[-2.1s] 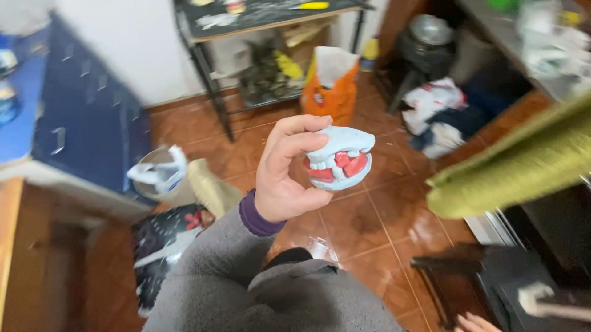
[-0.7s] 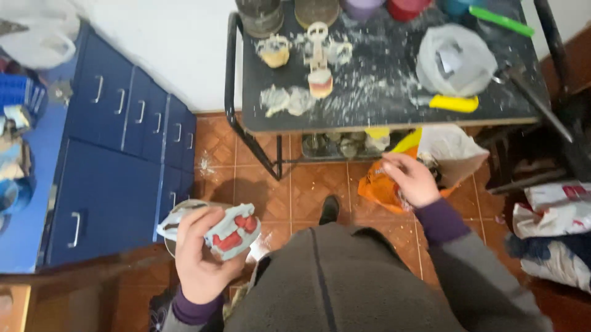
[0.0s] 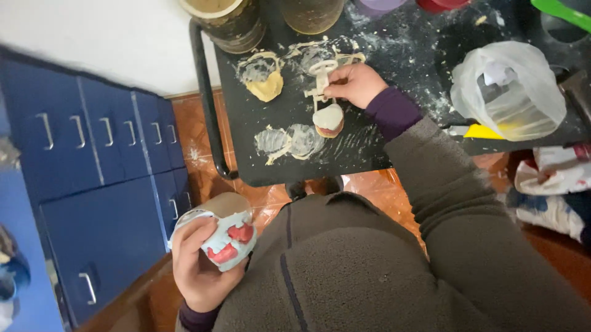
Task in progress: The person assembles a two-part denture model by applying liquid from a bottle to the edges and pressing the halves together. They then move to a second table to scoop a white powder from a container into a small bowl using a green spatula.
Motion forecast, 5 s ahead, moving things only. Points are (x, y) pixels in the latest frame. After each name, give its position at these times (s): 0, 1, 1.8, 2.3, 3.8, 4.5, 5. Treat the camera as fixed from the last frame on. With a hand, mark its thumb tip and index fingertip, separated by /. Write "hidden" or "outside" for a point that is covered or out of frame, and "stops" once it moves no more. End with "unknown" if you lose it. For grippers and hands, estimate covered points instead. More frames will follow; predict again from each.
light blue denture model with red wax: (229, 241) (241, 220) (234, 232) (290, 172) (373, 80) (369, 69) (369, 69)
white articulator with mounted denture: (326, 106) (395, 69) (414, 57) stops
yellow plaster dental cast: (266, 87) (266, 87) (269, 79) (292, 61) stops
green spatula: (563, 13) (563, 13) (563, 13) hidden outside (577, 205) (443, 146)
small gray mixing bowl: (565, 20) (565, 20) (565, 20) (565, 20) outside (559, 181) (447, 132)
left hand: (242, 253)/(212, 225) (250, 236)/(227, 205) (240, 248)/(219, 217) (277, 185)/(271, 156) (343, 101)/(345, 80) (390, 183)/(395, 168) (305, 88)/(289, 56)
right hand: (327, 92)/(327, 86) (406, 48)/(411, 53) (277, 86)/(278, 73) (319, 135)/(324, 108) (560, 64)/(573, 54) (558, 197)/(534, 193) (435, 158)/(437, 146)

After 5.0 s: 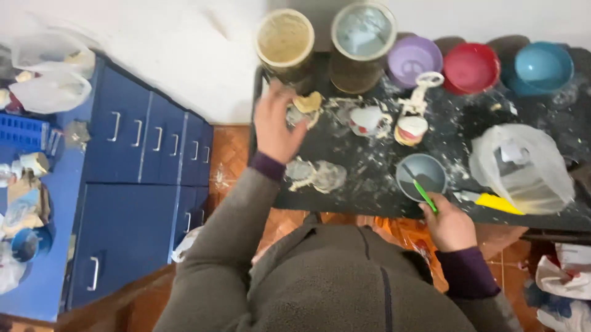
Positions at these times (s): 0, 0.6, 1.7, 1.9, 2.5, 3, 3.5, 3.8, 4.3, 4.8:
green spatula: (423, 193) (457, 219) (362, 188) (344, 183) (374, 181) (420, 178) (373, 179) (347, 180) (360, 182) (445, 185)
small gray mixing bowl: (421, 177) (409, 162) stops
jar of cream-colored powder: (286, 51) (291, 75) (328, 166) (327, 166) (329, 164) (336, 163) (332, 163) (330, 162) (330, 161) (335, 161)
left hand: (304, 120)/(292, 93) (290, 110)/(273, 98) (335, 208)/(334, 193) (336, 207)/(335, 192) (339, 205)/(341, 183) (341, 204)/(339, 181) (340, 205)/(337, 189) (338, 204)/(335, 190) (341, 204)/(340, 185) (343, 202)/(342, 179)
right hand: (422, 207)/(428, 197) (461, 241)/(474, 237) (350, 182)/(346, 172) (349, 182)/(347, 175) (394, 185)/(386, 180) (433, 205)/(438, 189) (360, 180)/(348, 161) (349, 186)/(344, 174) (379, 186)/(372, 180) (457, 198)/(457, 185)

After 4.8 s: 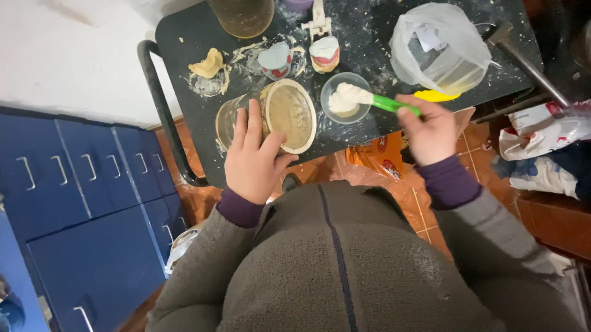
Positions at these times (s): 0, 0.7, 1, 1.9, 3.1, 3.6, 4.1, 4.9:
green spatula: (385, 102) (314, 130) (295, 138) (371, 94) (228, 151) stops
jar of cream-colored powder: (268, 119) (269, 123) (270, 123) (267, 118) (219, 31) stops
blue cabinet drawer: (158, 162) (158, 162) (158, 162) (158, 162) (158, 162) (158, 162) (158, 162) (137, 198)
left hand: (292, 159)/(280, 137) (290, 159)/(283, 148) (292, 160)/(283, 147) (292, 157)/(280, 137) (208, 91)/(174, 69) (118, 238)/(130, 240) (129, 210)/(125, 207) (152, 200)/(138, 201)
right hand: (401, 111)/(398, 98) (303, 136)/(287, 123) (305, 138)/(297, 132) (389, 104)/(384, 93) unknown

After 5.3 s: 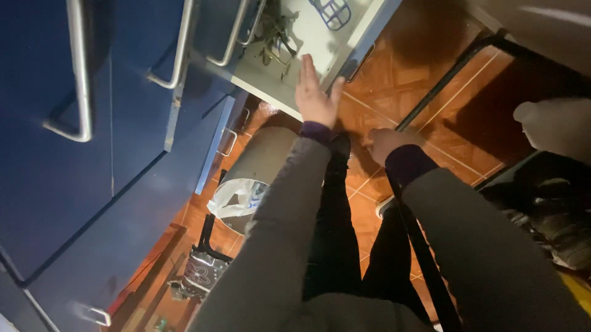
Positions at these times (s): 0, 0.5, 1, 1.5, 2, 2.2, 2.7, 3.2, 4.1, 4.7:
blue cabinet drawer: (319, 41) (319, 41) (291, 63) (262, 36) (352, 22) stops
brass dental articulator: (275, 41) (275, 41) (252, 81) (286, 224) (371, 160) (588, 182) outside outside hidden hidden
black chair with floral seat: (203, 272) (203, 272) (203, 272) (203, 272) hidden hidden hidden hidden outside outside
left hand: (340, 77)/(303, 56) (308, 161)/(298, 143) (269, 93)/(268, 87) (281, 234)/(267, 221) (330, 171)/(315, 135) (507, 152)/(503, 74) outside outside outside/(389, 326) outside
right hand: (370, 148)/(373, 144) (367, 167)/(372, 159) (324, 104)/(320, 106) (257, 101)/(249, 105) (304, 89)/(288, 151) (502, 100)/(425, 139) outside outside outside (487, 225)/(486, 210)

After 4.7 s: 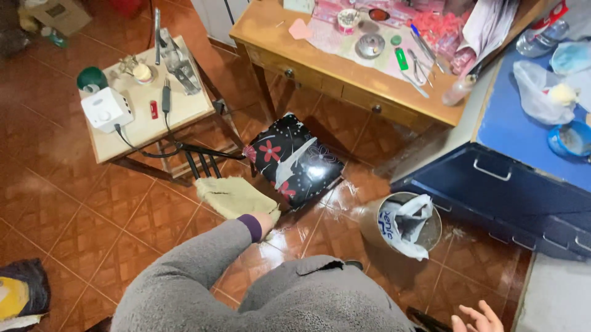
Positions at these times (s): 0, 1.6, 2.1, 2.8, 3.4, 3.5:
small translucent plastic bottle: hidden (346, 27) (535, 281) outside outside outside
black chair with floral seat: (294, 161) (284, 189) stops
left hand: (265, 233)/(267, 231) (357, 41)/outside (519, 287)/(569, 283) outside outside outside
right hand: (456, 311)/(467, 308) (439, 236)/(444, 225) (501, 304)/(510, 300) outside outside outside

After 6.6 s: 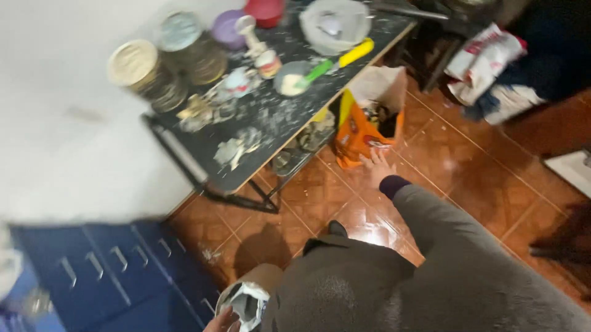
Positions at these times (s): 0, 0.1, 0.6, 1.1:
right hand: (370, 174)/(361, 158) (368, 184)/(362, 163) (331, 176)/(317, 168) (284, 176)/(270, 177)

